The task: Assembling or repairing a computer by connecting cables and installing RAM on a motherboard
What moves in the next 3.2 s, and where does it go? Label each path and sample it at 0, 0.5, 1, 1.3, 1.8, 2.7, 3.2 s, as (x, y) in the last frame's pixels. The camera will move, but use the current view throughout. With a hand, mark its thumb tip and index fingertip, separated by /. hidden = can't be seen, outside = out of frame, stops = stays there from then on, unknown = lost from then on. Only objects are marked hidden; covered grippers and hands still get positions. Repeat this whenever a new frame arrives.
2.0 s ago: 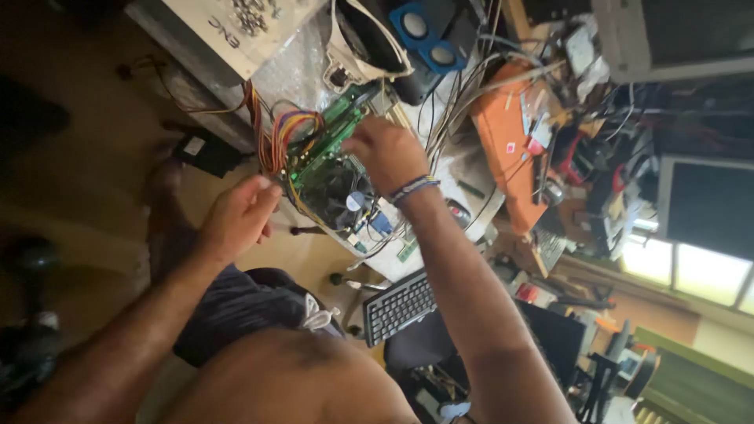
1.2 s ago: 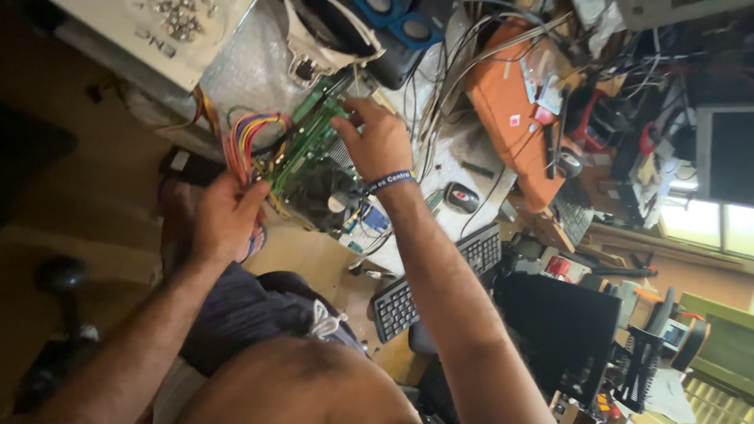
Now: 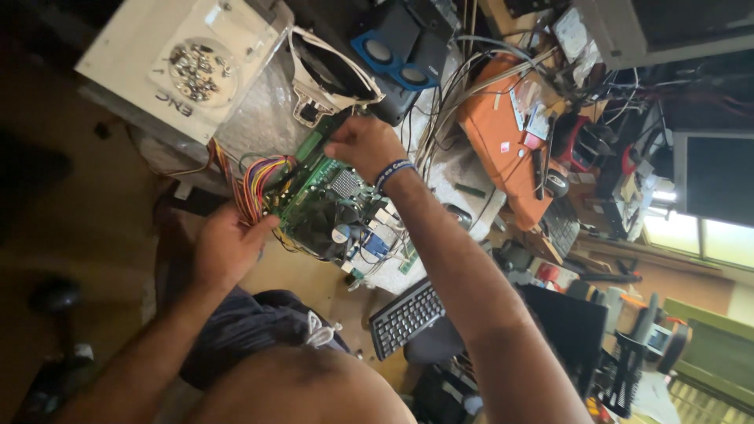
left hand: (274, 217)/(257, 220) (281, 214)/(265, 232) (303, 238)/(287, 233) (309, 183)/(292, 179) (309, 178)/(291, 179) (221, 189)/(214, 177) (106, 151)/(91, 135)
right hand: (321, 155)/(331, 143) (404, 195)/(410, 182) (444, 270)/(446, 263) (445, 291)/(447, 283) (443, 308)/(441, 300) (434, 187)/(430, 193) (433, 186)/(432, 187)

